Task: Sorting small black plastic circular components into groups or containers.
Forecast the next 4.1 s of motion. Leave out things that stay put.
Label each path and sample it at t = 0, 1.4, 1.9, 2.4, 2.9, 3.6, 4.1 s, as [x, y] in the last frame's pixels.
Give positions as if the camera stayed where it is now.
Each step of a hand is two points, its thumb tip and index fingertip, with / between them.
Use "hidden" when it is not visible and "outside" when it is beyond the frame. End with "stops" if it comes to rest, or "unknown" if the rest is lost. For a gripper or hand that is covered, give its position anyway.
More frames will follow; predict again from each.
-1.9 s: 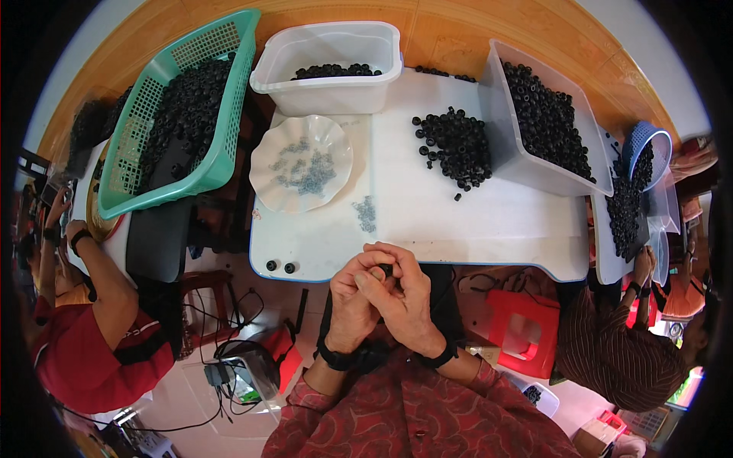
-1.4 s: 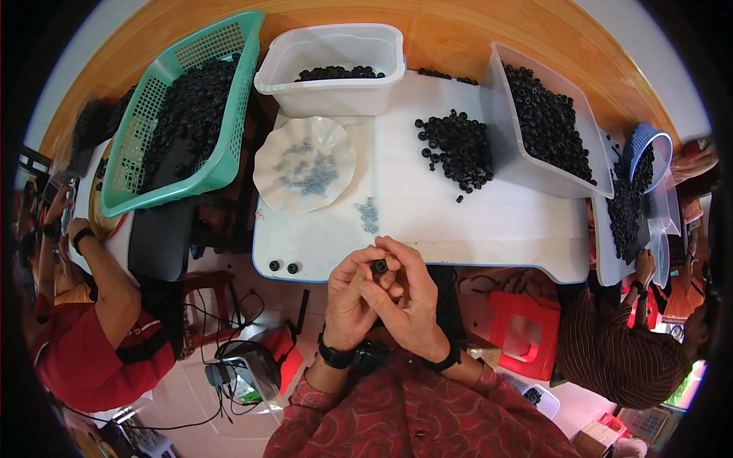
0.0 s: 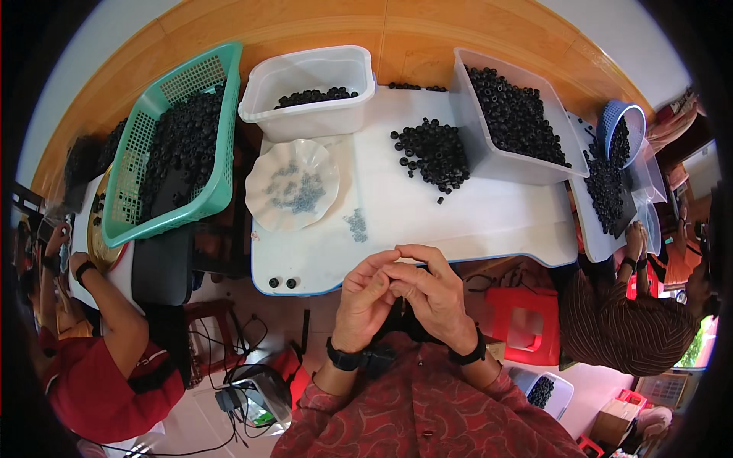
small black plastic ring component: hidden [393, 288] [394, 301] [400, 304] [385, 290] [386, 281] hidden
left hand: [378, 276]/[392, 252] [374, 293]/[394, 272] [377, 308]/[397, 287] [386, 314]/[402, 289] [372, 300]/[388, 279] [374, 287]/[391, 271] [376, 281]/[387, 271]
right hand: [398, 282]/[392, 266] [400, 303]/[401, 269] [391, 314]/[400, 277] [404, 310]/[405, 281] [384, 306]/[388, 266] [369, 301]/[381, 254] [388, 289]/[382, 275]

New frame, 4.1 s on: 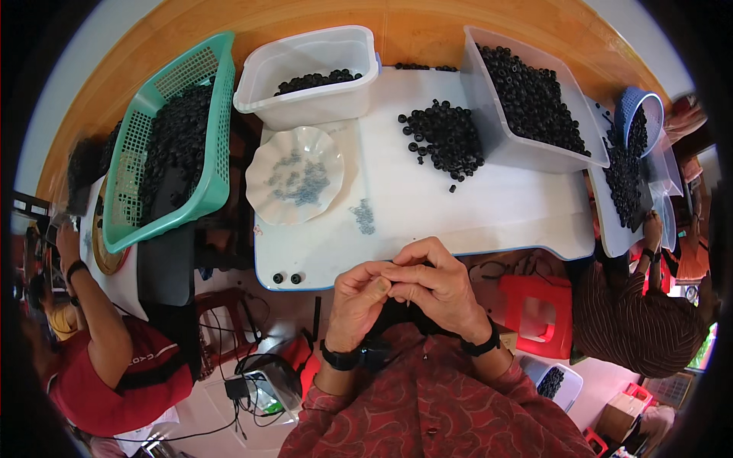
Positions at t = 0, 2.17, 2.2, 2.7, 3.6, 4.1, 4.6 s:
left hand: [382, 279]/[395, 267] [397, 279]/[395, 261] [397, 279]/[395, 261] [393, 275]/[395, 253] [394, 280]/[392, 246] [403, 306]/[399, 252] [405, 306]/[400, 256]
right hand: [395, 288]/[389, 274] [406, 278]/[412, 268] [406, 278]/[412, 268] [401, 285]/[406, 257] [398, 291]/[398, 264] [398, 287]/[400, 265] [397, 285]/[398, 269]

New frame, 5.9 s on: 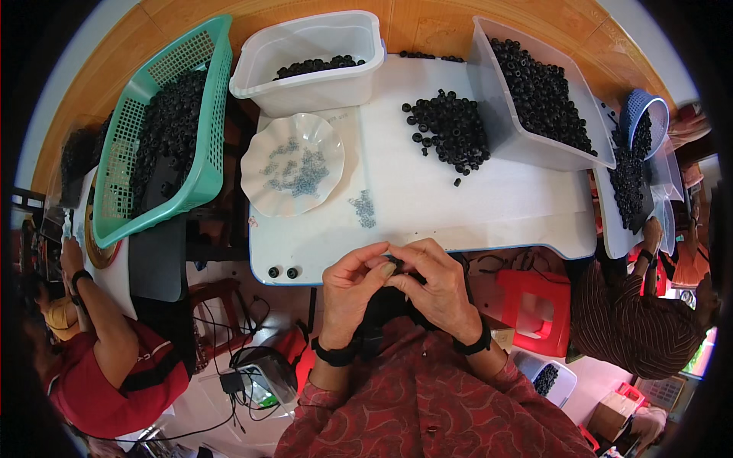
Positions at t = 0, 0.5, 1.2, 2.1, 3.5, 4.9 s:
left hand: [387, 267]/[385, 243] [401, 298]/[396, 243] [403, 302]/[397, 256] [393, 282]/[398, 253] [386, 264]/[390, 246] [389, 268]/[399, 253]
right hand: [392, 278]/[395, 248] [395, 281]/[398, 258] [396, 281]/[400, 266] [397, 279]/[394, 263] [417, 263]/[412, 244] [413, 266]/[410, 256]

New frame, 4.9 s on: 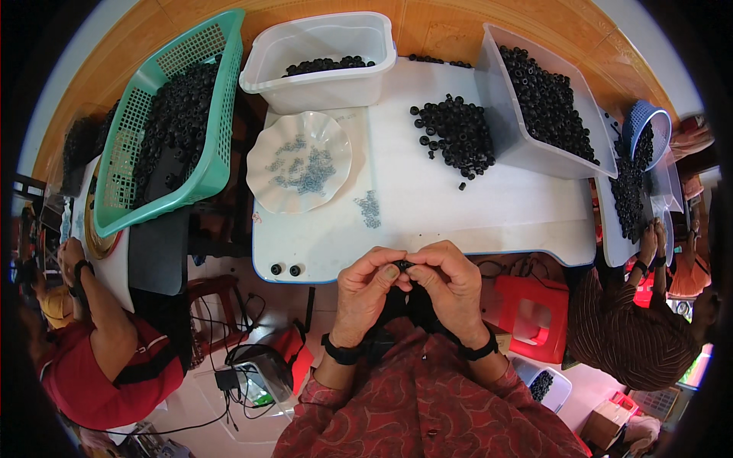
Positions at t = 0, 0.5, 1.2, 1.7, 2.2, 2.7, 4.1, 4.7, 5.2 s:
left hand: [393, 269]/[403, 254] [393, 268]/[402, 254] [391, 268]/[393, 256] [390, 276]/[392, 266] [391, 279]/[394, 262] [397, 280]/[399, 263] [379, 280]/[392, 258] stops
right hand: [417, 267]/[414, 257] [414, 267]/[412, 257] [410, 270]/[408, 260] [409, 283]/[407, 273] [406, 284]/[406, 275] [406, 281]/[406, 270] [370, 285]/[391, 250] [371, 287]/[394, 242] [387, 287]/[394, 246]

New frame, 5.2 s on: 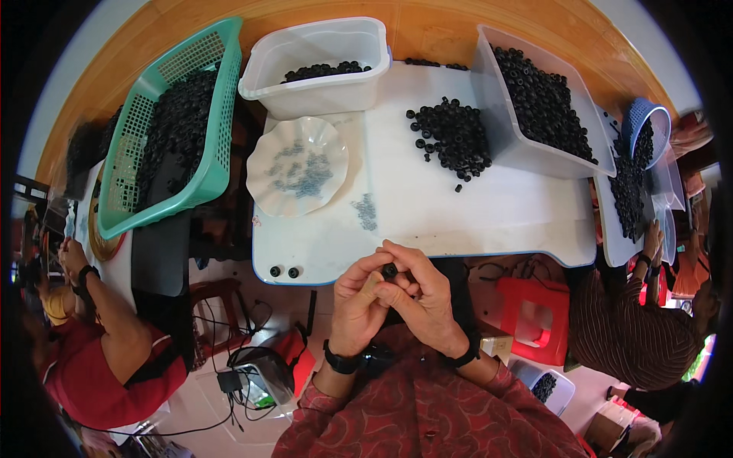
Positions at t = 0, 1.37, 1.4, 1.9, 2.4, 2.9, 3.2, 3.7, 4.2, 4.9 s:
right hand: [383, 289]/[388, 247] [389, 286]/[395, 256] [389, 286]/[395, 256] [393, 283]/[392, 267] [412, 268]/[410, 258] [413, 269]/[408, 260] [417, 267]/[412, 258] [413, 269]/[408, 260] stops

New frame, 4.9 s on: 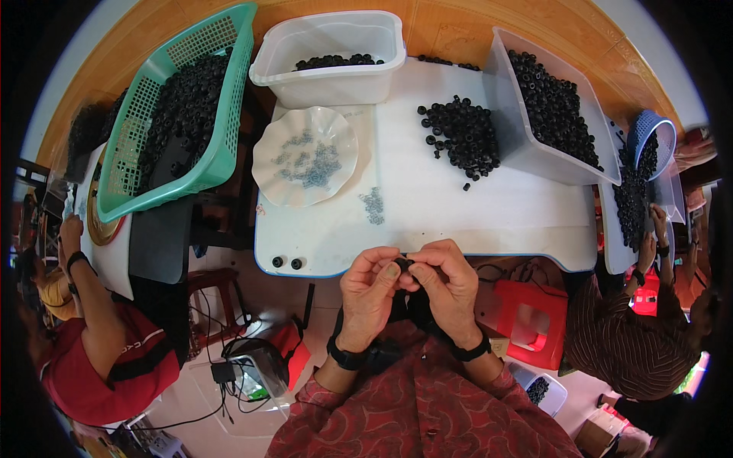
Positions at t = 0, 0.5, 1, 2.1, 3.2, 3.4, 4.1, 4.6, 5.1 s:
small black plastic ring component: [400, 263] [399, 265] [396, 267] hidden [390, 271] [391, 272] [393, 273] [370, 274] [368, 227]
left hand: [391, 267]/[395, 251] [389, 267]/[396, 254] [385, 268]/[392, 255] [395, 277]/[394, 259] [383, 282]/[393, 254] [385, 279]/[394, 256] [386, 276]/[395, 261] [351, 273]/[374, 253] [392, 219]/[388, 216]
right hand: [416, 265]/[416, 257] [409, 270]/[413, 261] [408, 270]/[408, 260] [407, 279]/[404, 269] [366, 288]/[390, 247] [369, 283]/[389, 252] [377, 280]/[389, 250] outside unknown

